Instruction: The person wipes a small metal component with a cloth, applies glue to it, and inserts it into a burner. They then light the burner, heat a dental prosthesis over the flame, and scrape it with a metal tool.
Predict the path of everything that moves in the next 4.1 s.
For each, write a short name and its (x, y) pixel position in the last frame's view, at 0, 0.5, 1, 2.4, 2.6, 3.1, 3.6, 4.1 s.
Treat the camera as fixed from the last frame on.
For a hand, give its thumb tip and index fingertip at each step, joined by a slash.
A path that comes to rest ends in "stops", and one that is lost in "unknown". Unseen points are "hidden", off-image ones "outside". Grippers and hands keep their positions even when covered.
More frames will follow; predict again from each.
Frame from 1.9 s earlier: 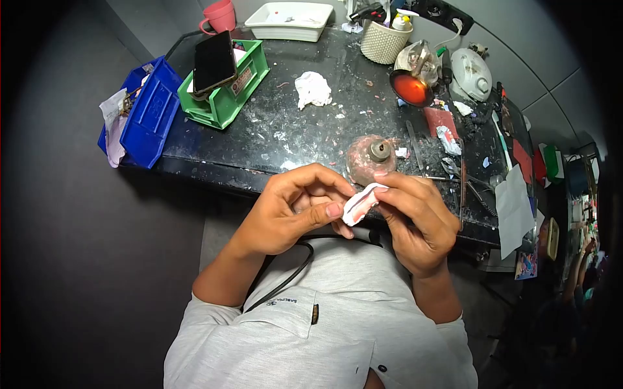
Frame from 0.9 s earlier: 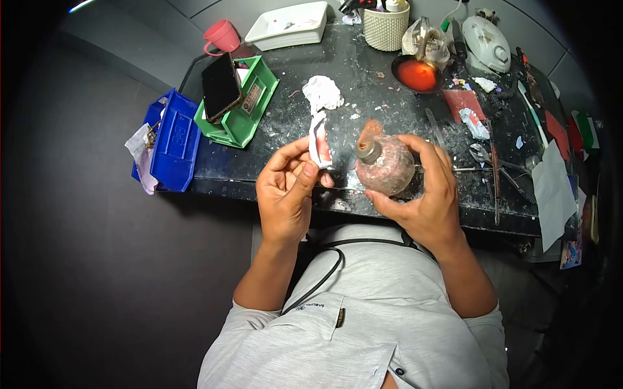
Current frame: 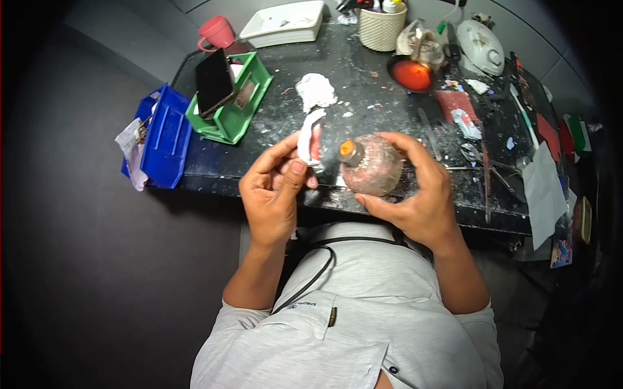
round glass alcohol burner: (371, 165) (389, 161) (391, 163) (385, 174) (386, 174) (386, 175) (372, 182) (384, 173)
small round metal burner cap: (350, 152) (388, 149) (393, 151) (390, 163) stops
white tissue sheet: (544, 193) (544, 193) (544, 193) (544, 193) (544, 193) (549, 197) (364, 135) (525, 192)
burner wick with charred tip: (347, 149) (388, 147) (393, 149) (390, 161) stops
left hand: (302, 162)/(301, 133) (297, 154)/(297, 128) (299, 148)/(298, 140) (394, 207)/(375, 145) (393, 206)/(374, 147) (394, 205)/(372, 145) (390, 204)/(371, 148) (395, 206)/(370, 145)
right hand: (366, 195)/(385, 138) (381, 192)/(412, 143) (379, 193)/(408, 138) unknown

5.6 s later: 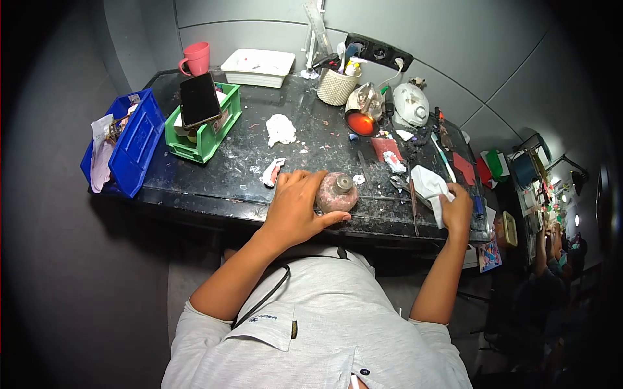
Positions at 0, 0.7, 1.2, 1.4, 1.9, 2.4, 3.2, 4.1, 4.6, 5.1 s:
round glass alcohol burner: (337, 194) (330, 208) (335, 201) (336, 194) (336, 194) (340, 197) (343, 199) (341, 198) (338, 195) (337, 192)
small round metal burner cap: (344, 184) hidden hidden hidden hidden (363, 177) stops
white tissue sheet: (431, 190) (329, 180) (345, 170) (380, 160) (374, 163) (437, 165) (415, 162) stops
wooden-handled wax knife: (413, 198) (413, 198) (413, 198) (413, 198) (413, 198) (413, 198) (430, 190) (440, 183) (404, 185) (374, 180)
left hand: (345, 220)/(325, 173) (340, 217)/(333, 185) (344, 218)/(327, 177) (346, 221)/(327, 174) (344, 220)/(325, 173) (341, 226)/(335, 175) (341, 229)/(341, 176) (342, 225)/(337, 175) (339, 223)/(331, 173) (338, 220)/(329, 172)
right hand: (439, 196)/(446, 187) (335, 189)/(346, 176) (362, 174)/(368, 158) (386, 166)/(394, 156) (388, 161)/(388, 154) (447, 184)/(454, 180) (443, 199)/(441, 193) (447, 194)/(448, 175) (388, 194)/(394, 182) (371, 190)/(373, 178)

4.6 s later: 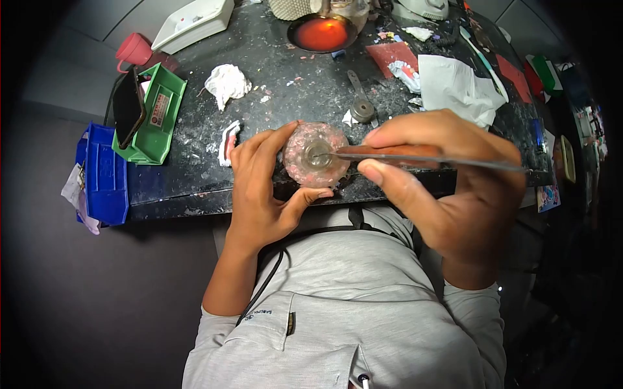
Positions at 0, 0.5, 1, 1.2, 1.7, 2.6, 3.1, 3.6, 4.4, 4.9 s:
round glass alcohol burner: (316, 156) (313, 152) (309, 153) (308, 154) (304, 154) (309, 160) (315, 167) (311, 171) stops
wooden-handled wax knife: (404, 155) (323, 156) (297, 133) (287, 138) (280, 136) (306, 127) (371, 129) (384, 135) (363, 137) (383, 136)
burner wick with charred tip: hidden hidden hidden hidden hidden hidden (347, 139) (350, 143) (335, 147) (343, 144)
right hand: (376, 168)/(384, 145) (344, 161)/(339, 139) (333, 119)/(327, 115) (338, 101)/(329, 97) (336, 103)/(327, 93) (359, 91)/(350, 88) (421, 106)/(407, 109) (438, 117)/(419, 113) (413, 115)/(398, 115) (433, 120)/(418, 115)

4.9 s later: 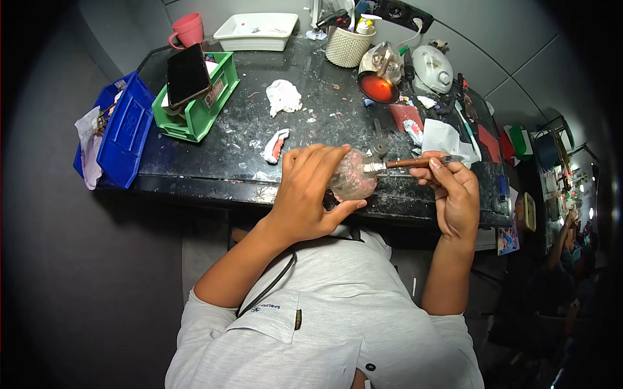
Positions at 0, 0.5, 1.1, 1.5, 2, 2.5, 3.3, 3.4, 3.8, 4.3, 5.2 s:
wooden-handled wax knife: (411, 162) (415, 165) (416, 167) (411, 165) (416, 168) (420, 167) (485, 177) (496, 181) (506, 189) (485, 193) (512, 193)
burner wick with charred tip: (370, 168) (373, 167) (368, 163) (356, 166) (359, 171) (355, 161) (347, 157) (352, 157) (363, 156) (360, 159) (365, 140)
left hand: (359, 206)/(348, 149) (358, 205)/(347, 149) (352, 206)/(338, 150) (348, 208)/(335, 153) (345, 181)/(353, 160) (346, 165)/(343, 159) (346, 159)/(340, 149) (349, 155)/(343, 146) (361, 148)/(354, 135) (358, 154)/(350, 142) (368, 149)/(371, 128)
right hand: (435, 160)/(425, 157) (439, 165)/(429, 165) (435, 169)/(423, 167) (433, 167)/(420, 167) (435, 168)/(419, 165) (441, 169)/(428, 163) (503, 169)/(494, 169) (510, 174)/(503, 173) (519, 182)/(513, 182) (492, 174)/(491, 190) (376, 153)/(384, 133)

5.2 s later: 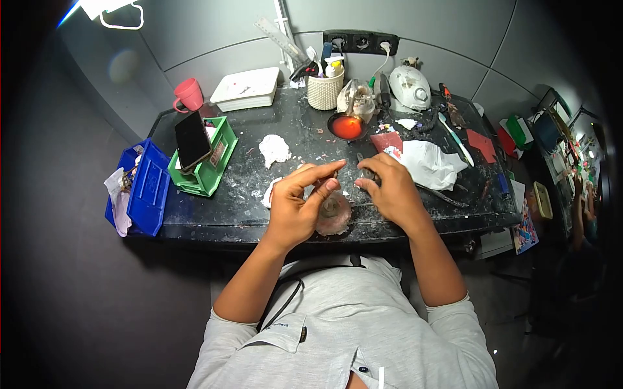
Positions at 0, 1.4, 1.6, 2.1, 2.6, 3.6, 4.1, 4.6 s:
small round metal burner cap: (366, 178) (346, 190) stops
white tissue sheet: (432, 163) (427, 164) (428, 164) (358, 187) (356, 176) (374, 173) (365, 179) (403, 164)
burner wick with charred tip: (335, 178) (343, 184) (344, 182) (342, 185) (346, 185) (340, 191) (336, 193) (337, 195)
left hand: (338, 185)/(339, 166) (339, 191)/(337, 184) (339, 190)/(336, 182) (337, 193)/(332, 179) (338, 195)/(333, 183) (332, 200)/(328, 186) (329, 202)/(325, 188) (329, 205)/(323, 191)
right hand: (357, 185)/(362, 166) (442, 169)/(454, 149) (436, 176)/(440, 160) (367, 192)/(358, 182) (357, 190)/(355, 186) (385, 177)/(385, 171) (367, 190)/(365, 177) (376, 184)/(380, 165)

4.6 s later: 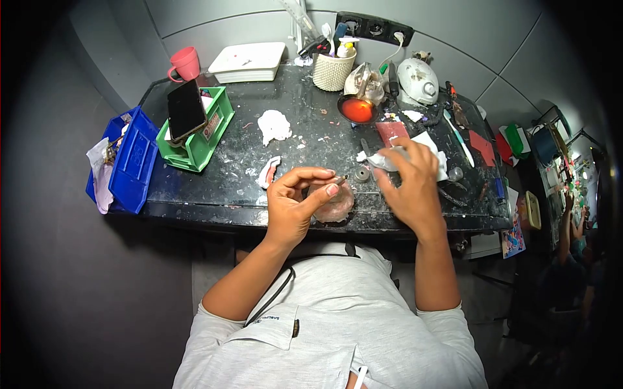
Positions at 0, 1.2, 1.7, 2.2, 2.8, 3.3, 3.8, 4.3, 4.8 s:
white tissue sheet: (414, 156) (437, 179) (413, 182) (329, 166) (346, 201) (339, 178) (345, 201) (338, 200) (338, 173)
burner wick with charred tip: (342, 181) (329, 176) (329, 186) (327, 189) (326, 189) (323, 187) (325, 186) (317, 173) (321, 165)
left hand: (332, 191)/(327, 175) (326, 185)/(326, 171) (327, 192)/(328, 184) (319, 187)/(325, 182) (321, 187)/(327, 182) (323, 189)/(327, 179) (325, 189)/(330, 182) (317, 172)/(320, 165) (322, 169)/(325, 163)
right hand: (382, 173)/(388, 154) (372, 186)/(378, 166) (413, 193)/(415, 174) (338, 193)/(336, 177) (353, 212)/(347, 204) (337, 203)/(339, 182) (345, 213)/(341, 198) (336, 214)/(332, 194) (338, 185)/(339, 168)

